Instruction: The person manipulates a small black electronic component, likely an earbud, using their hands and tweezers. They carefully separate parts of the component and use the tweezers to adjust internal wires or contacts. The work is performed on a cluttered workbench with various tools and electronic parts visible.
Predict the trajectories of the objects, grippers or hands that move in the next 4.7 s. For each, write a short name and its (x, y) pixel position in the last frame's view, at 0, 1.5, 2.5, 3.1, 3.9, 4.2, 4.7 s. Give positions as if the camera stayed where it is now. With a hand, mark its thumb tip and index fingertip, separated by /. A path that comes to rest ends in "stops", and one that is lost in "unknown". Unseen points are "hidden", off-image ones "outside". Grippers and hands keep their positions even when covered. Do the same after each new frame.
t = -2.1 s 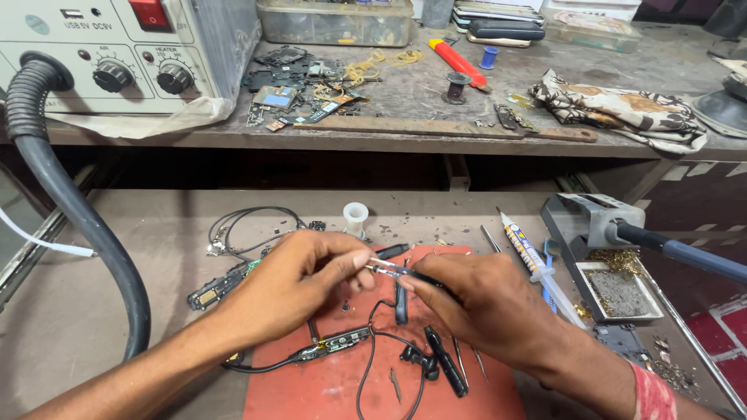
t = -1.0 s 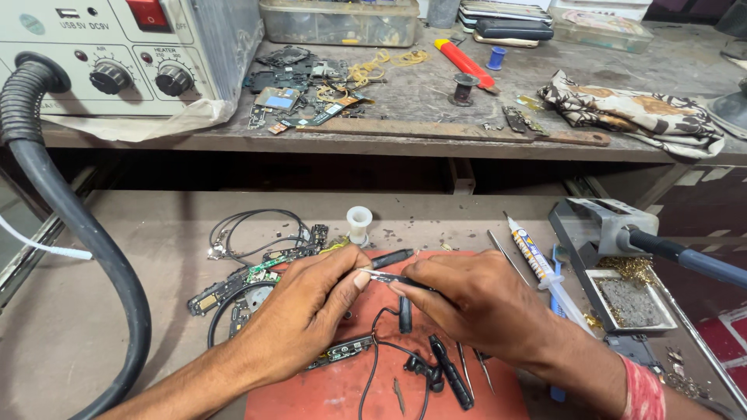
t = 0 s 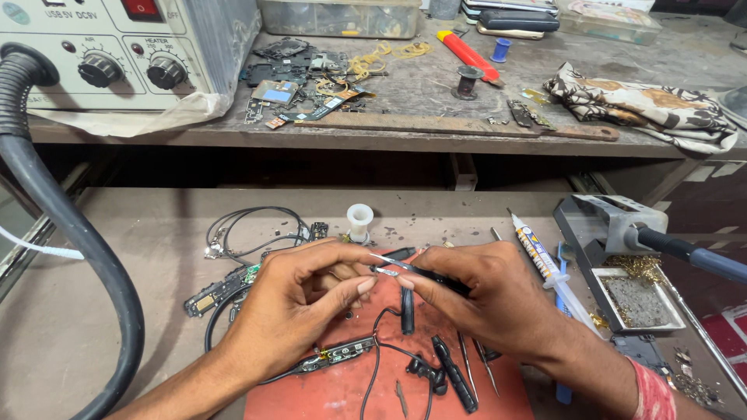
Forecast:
black metal tweezers: (430, 275) (429, 287) (450, 264) (449, 264) (437, 278) (430, 289) (418, 299)
small black earbud component: (386, 272) (381, 284) (402, 256) (403, 257) (394, 275) (387, 288) (381, 297)
left hand: (368, 286)/(381, 262) (364, 306)/(360, 282) (337, 267)/(350, 256) (336, 267)/(341, 253) (344, 284)/(338, 237) (362, 299)/(375, 277) (361, 300)/(361, 300)
right hand: (408, 287)/(408, 272) (420, 301)/(423, 281) (426, 273)/(435, 261) (424, 273)/(432, 262) (414, 287)/(416, 272) (410, 303)/(413, 287) (408, 316)/(416, 296)

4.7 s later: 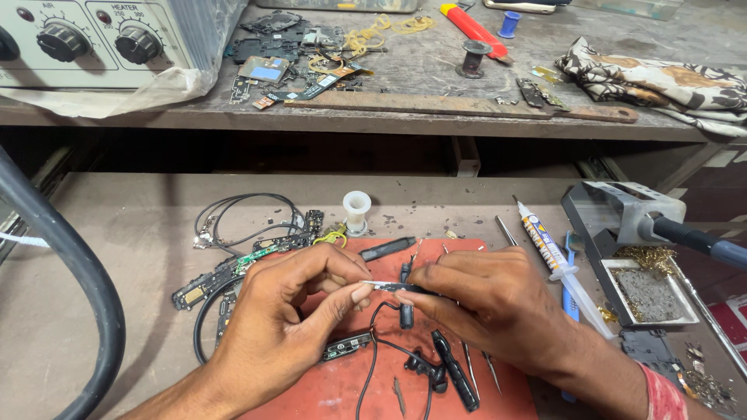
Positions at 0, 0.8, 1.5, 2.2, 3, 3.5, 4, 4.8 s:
black metal tweezers: (423, 289) (418, 299) (462, 254) (468, 298) (459, 288) (453, 290) (453, 290) (450, 270)
small black earbud component: (383, 287) (376, 279) (363, 272) (384, 302) (390, 301) (388, 304) (390, 306) (381, 306)
left hand: (362, 291)/(362, 291) (361, 292)/(373, 271) (348, 283)/(361, 265) (368, 312)/(385, 295) (368, 315)/(385, 291) (375, 323)/(379, 294) (375, 325)/(385, 301) (363, 315)/(378, 302)
right hand: (412, 308)/(420, 287) (423, 314)/(420, 278) (451, 257)/(439, 261) (416, 313)/(405, 286) (412, 305)/(404, 298) (407, 309)/(405, 307) (413, 313)/(412, 315) (428, 282)/(427, 290)

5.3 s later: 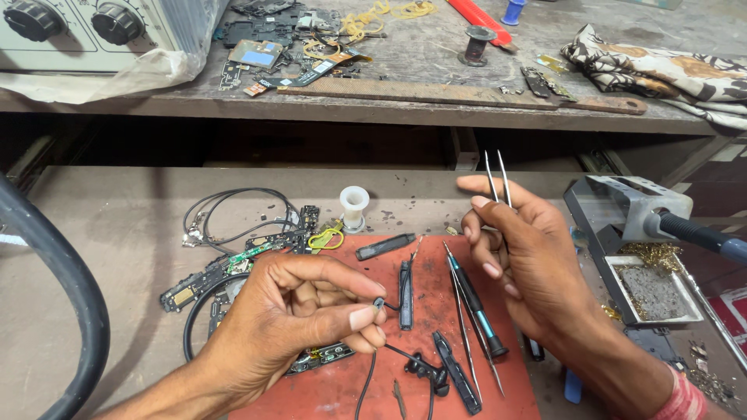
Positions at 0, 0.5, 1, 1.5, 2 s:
black metal tweezers: (502, 216) (469, 241) (495, 222) (485, 272) (481, 278)
small black earbud component: (378, 302) (373, 298) (363, 290) stops
left hand: (362, 315)/(377, 300) (354, 310)/(370, 293) (347, 300)/(355, 283) (345, 302)/(354, 278) (348, 301)/(362, 277)
right hand: (483, 201)/(461, 188) (466, 216)/(429, 199) (486, 230)/(429, 249) (456, 282)/(441, 275) (450, 293)/(432, 280)

